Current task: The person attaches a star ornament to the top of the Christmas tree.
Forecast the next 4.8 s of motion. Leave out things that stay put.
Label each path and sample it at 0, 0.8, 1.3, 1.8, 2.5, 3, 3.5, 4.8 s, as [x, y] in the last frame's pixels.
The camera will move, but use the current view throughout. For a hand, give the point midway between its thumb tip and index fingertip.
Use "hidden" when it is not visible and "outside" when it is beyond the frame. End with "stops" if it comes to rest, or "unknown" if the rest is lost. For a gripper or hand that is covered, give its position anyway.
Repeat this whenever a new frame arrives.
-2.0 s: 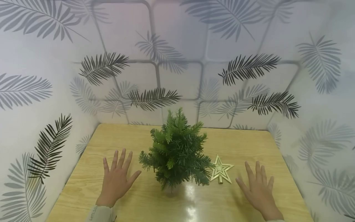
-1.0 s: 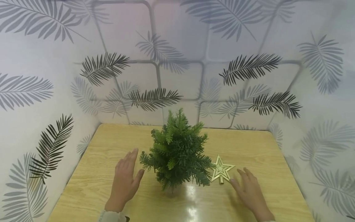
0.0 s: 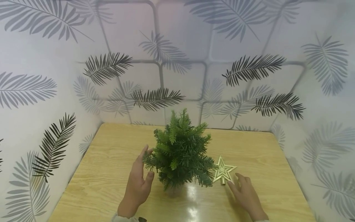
gold star tree topper: [223, 171] [223, 171] [223, 171] [224, 170] [220, 171] [223, 164] [224, 158] [228, 150]
left hand: [153, 154] [154, 150] [155, 150] [157, 148] [163, 145] [164, 142] [165, 141] [175, 133]
right hand: [228, 172] [226, 172] [227, 176] [227, 177] [225, 177] [226, 172] [227, 166] [229, 159]

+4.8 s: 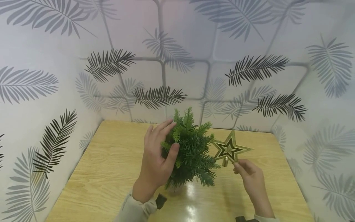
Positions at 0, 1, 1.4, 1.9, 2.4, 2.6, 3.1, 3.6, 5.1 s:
gold star tree topper: [229, 150] [230, 146] [231, 146] [230, 145] [230, 137] [229, 136] [230, 128] [226, 121] [222, 86]
left hand: [178, 132] [186, 124] [188, 124] stops
right hand: [230, 159] [233, 156] [233, 155] [233, 154] [234, 146] [233, 145] [235, 139] [233, 132] [221, 107]

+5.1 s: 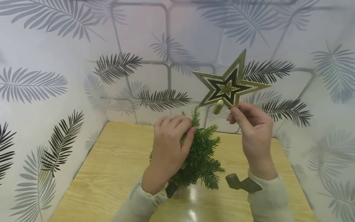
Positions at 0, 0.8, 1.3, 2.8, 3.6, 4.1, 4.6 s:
gold star tree topper: [228, 89] [210, 76] [203, 81] [204, 92] [205, 93] [200, 94] [200, 96]
right hand: [228, 109] [213, 101] [210, 105] [210, 115] [210, 115] [208, 117] [213, 115]

